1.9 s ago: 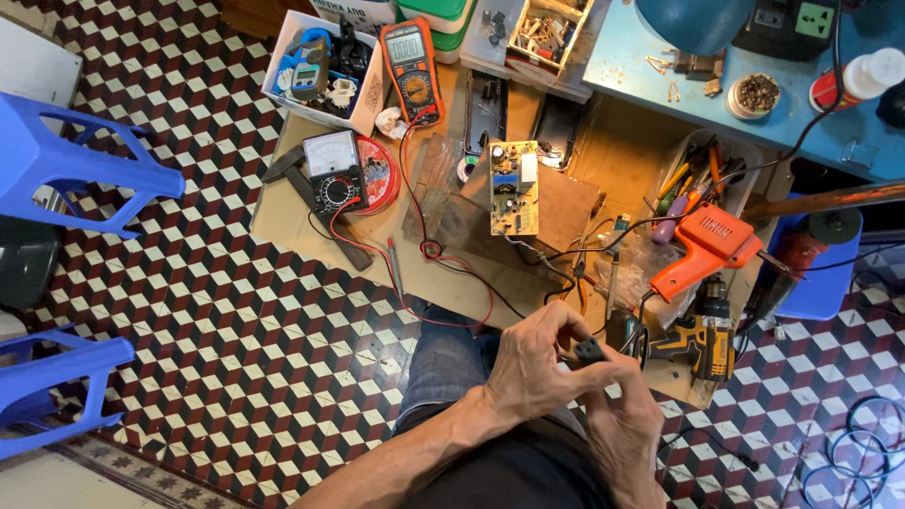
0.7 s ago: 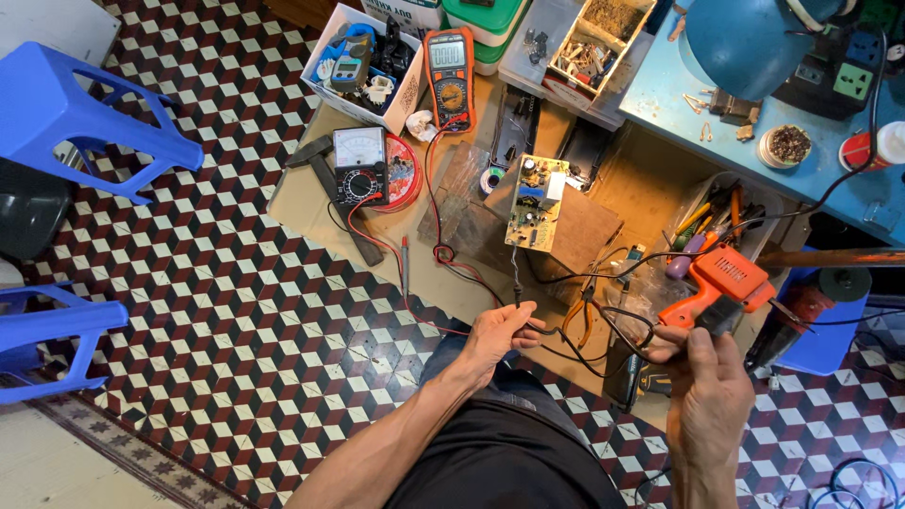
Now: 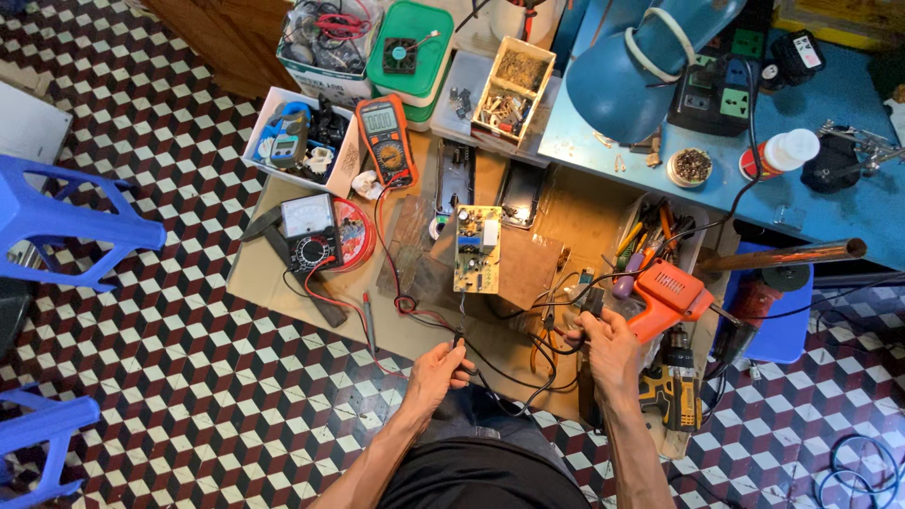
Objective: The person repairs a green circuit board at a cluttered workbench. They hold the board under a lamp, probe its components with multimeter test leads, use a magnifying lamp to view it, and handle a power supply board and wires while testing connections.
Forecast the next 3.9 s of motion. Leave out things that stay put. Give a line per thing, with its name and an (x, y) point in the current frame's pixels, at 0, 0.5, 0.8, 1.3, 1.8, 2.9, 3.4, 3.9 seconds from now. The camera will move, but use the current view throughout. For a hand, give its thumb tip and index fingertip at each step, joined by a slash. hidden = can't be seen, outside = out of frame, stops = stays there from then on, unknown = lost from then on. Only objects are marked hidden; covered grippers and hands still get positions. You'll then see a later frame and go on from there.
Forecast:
power supply circuit board with green underside: (477, 249) (475, 261) (477, 269) (481, 263) (482, 264) (489, 303) stops
black power cord: (465, 348) (477, 352) (490, 363) stops
black output cable: hidden hidden (504, 224) (517, 227) (532, 228) (514, 256) (511, 254) (508, 248)
left hand: (460, 345)/(469, 360) (463, 357)/(463, 354) (425, 337)/(428, 348) (438, 336)/(441, 349) (435, 348)/(440, 358) (389, 360)/(389, 372) stops
right hand: (587, 315)/(588, 309) (550, 215)/(543, 225) (523, 217)/(526, 236) (531, 229)/(535, 242) (548, 235)/(542, 243) (514, 240)/(511, 245) stops

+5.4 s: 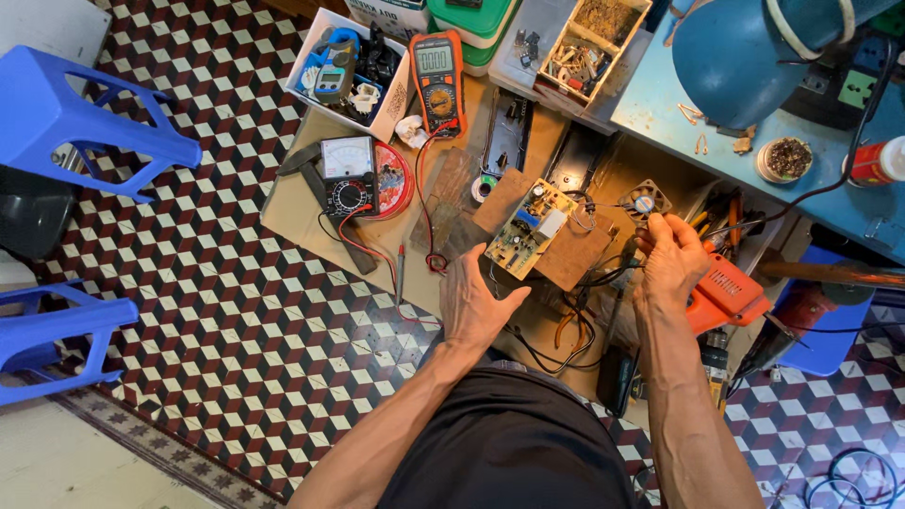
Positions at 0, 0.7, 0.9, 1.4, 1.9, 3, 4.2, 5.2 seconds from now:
power supply circuit board with green underside: (530, 229) (532, 225) (530, 226) (531, 223) (526, 225) (523, 227) (513, 200) (567, 210)
small black cooling fan: (645, 204) (647, 193) (645, 186) (655, 174) (624, 159) (571, 198) (540, 186) hidden
left hand: (526, 290)/(479, 243) (523, 282)/(480, 247) (523, 282)/(481, 248) (526, 275)/(482, 250) (517, 279)/(477, 248) (520, 275)/(489, 258) (492, 238)/(497, 252) (528, 244)/(524, 252)
right hand: (657, 216)/(661, 214) (658, 205)/(661, 203) (657, 198)/(661, 195) (669, 182)/(672, 180) (640, 164)/(641, 161) (579, 192)/(570, 176) (539, 188)/(531, 179) (619, 209)/(613, 200)

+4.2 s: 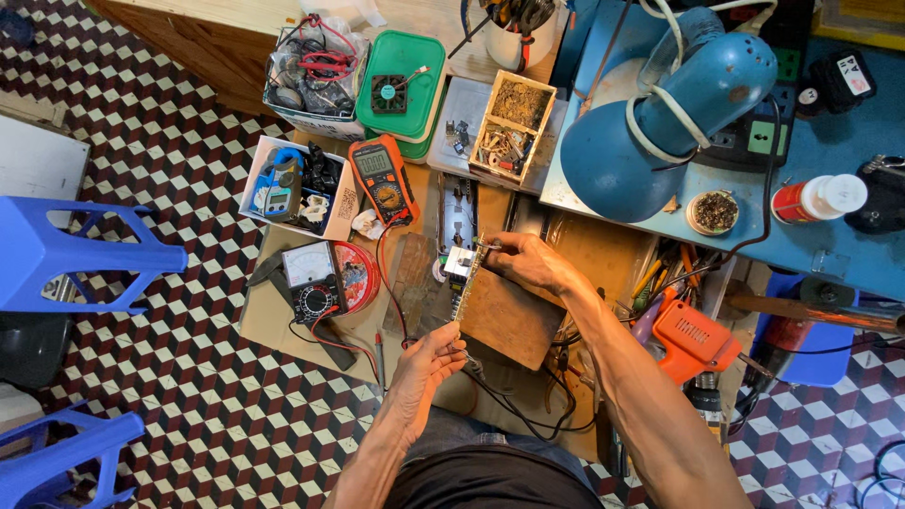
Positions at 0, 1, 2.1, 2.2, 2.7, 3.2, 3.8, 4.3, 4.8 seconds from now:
power supply circuit board with green underside: (467, 279) (522, 287) (367, 272) (370, 283) (383, 344) (409, 346) (388, 360) (454, 326) (499, 306)
small black cooling fan: (493, 256) hidden (388, 271) (397, 281) (425, 333) (434, 336) (442, 339) (587, 368) (640, 366)
left hand: (446, 329)/(459, 333) (481, 330)/(485, 331) (354, 318)/(368, 322) (349, 334)/(364, 336) (360, 395)/(375, 389) (388, 394)/(406, 390) (369, 409)/(385, 402) (453, 370)/(438, 347) (510, 347)/(467, 322)
right hand: (493, 259)/(485, 249) (571, 269)/(564, 260) (543, 309)/(539, 294) (512, 327)/(509, 309) (429, 357)/(430, 309) (481, 368)/(482, 343) (452, 323)/(435, 321) (601, 355)/(586, 335) (651, 357)/(644, 336)

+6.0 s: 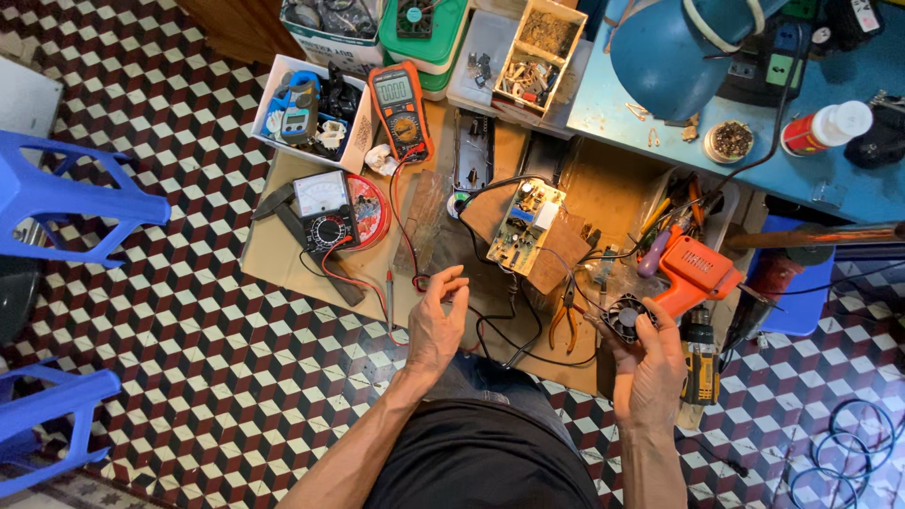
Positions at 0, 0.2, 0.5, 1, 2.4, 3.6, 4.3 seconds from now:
small black cooling fan: (629, 320) (631, 333) (622, 337) (593, 313) (603, 317) (605, 301) (605, 306)
left hand: (468, 291)/(459, 268) (456, 264)/(460, 251) (453, 259)/(454, 270) (469, 313)/(463, 314) (457, 268)/(446, 272) (518, 233)/(489, 244) (515, 235)/(487, 246)
right hand: (645, 320)/(644, 300) (648, 333)/(649, 316) (636, 337)/(639, 323) (607, 317)/(607, 307) (610, 313)/(612, 308) (607, 304)/(609, 302) (603, 312)/(604, 309)

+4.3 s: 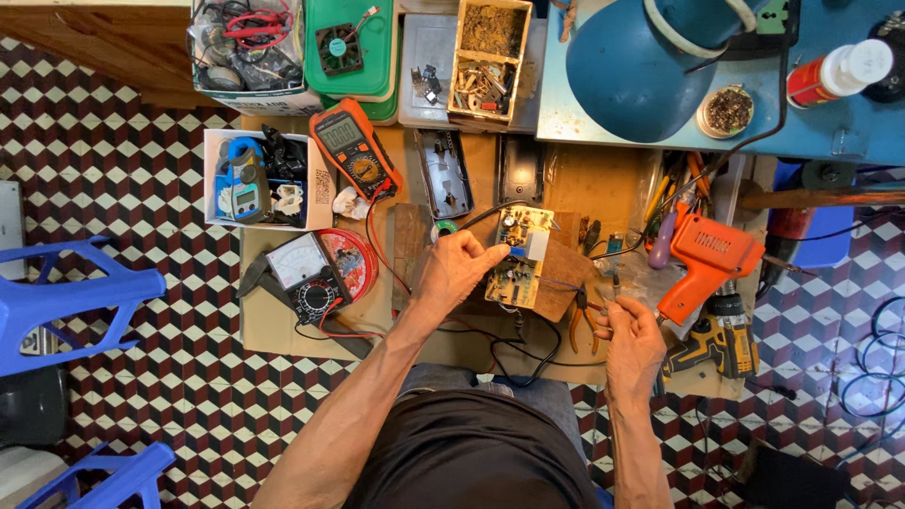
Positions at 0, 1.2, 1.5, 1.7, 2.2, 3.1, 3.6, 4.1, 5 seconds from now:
power supply circuit board with green underside: (519, 256) (520, 258) (520, 258) (520, 258) (505, 239) (494, 240) (494, 235) (485, 252) (520, 220)
small black cooling fan: (617, 297) (571, 290) (592, 294) (629, 316) (629, 269) (638, 258) (633, 248) (517, 170) (451, 296)
black power cord: (518, 332) (518, 332) (518, 332) (514, 335) (498, 336) (507, 362) (507, 362) (507, 362) (531, 332)
left hand: (504, 251)/(477, 268) (406, 321)/(407, 331) (456, 338)/(447, 328) (503, 344)/(488, 328) (497, 305)/(505, 310) (498, 282)/(447, 253) (499, 280)/(452, 255) (474, 279)/(501, 285) (541, 300)/(563, 288)
right hand: (616, 306)/(616, 299) (556, 297)/(587, 269) (577, 297)/(598, 280) (600, 327)/(626, 307) (621, 295)/(643, 257) (635, 290)/(648, 254) (624, 281)/(640, 241) (516, 212)/(550, 148) (450, 322)/(467, 287)

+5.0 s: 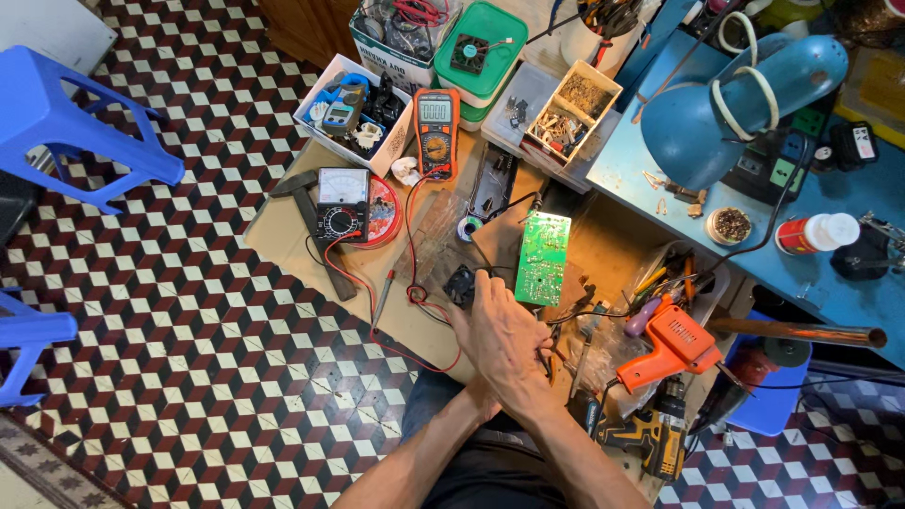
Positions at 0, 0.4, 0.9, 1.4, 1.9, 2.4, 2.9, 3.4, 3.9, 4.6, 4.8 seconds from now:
power supply circuit board with green underside: (543, 259) (543, 267) (542, 286) (553, 272) (541, 284) (545, 280) (540, 282) (533, 289) (541, 279) (537, 273) (538, 272)
black power cord: (511, 350) (525, 342) (540, 374) (597, 368) (588, 369) (571, 367) (569, 370) (566, 368) (570, 368) (576, 360) (578, 360)
black output cable: (502, 209) (502, 209) (531, 220) (470, 230) (437, 274) (470, 261) (470, 261) (470, 261) (463, 265) stops
left hand: (525, 338)/(546, 341) (470, 373)/(446, 381) (526, 224)/(549, 216) (466, 238)/(462, 230) (422, 276)/(425, 272) (481, 282)/(503, 225) (486, 275)/(509, 228) (474, 284)/(505, 226) (470, 283)/(472, 264) (463, 270)/(459, 258) (464, 269)/(459, 257)
right hand: (450, 307)/(479, 284) (504, 348)/(519, 333) (536, 381)/(545, 372) (596, 363)/(606, 367) (584, 364)/(590, 366) (570, 364)/(577, 363) (566, 363)/(574, 364) (561, 362)/(569, 363) (566, 361)/(574, 363) (572, 354)/(578, 354) (575, 354)/(579, 353)

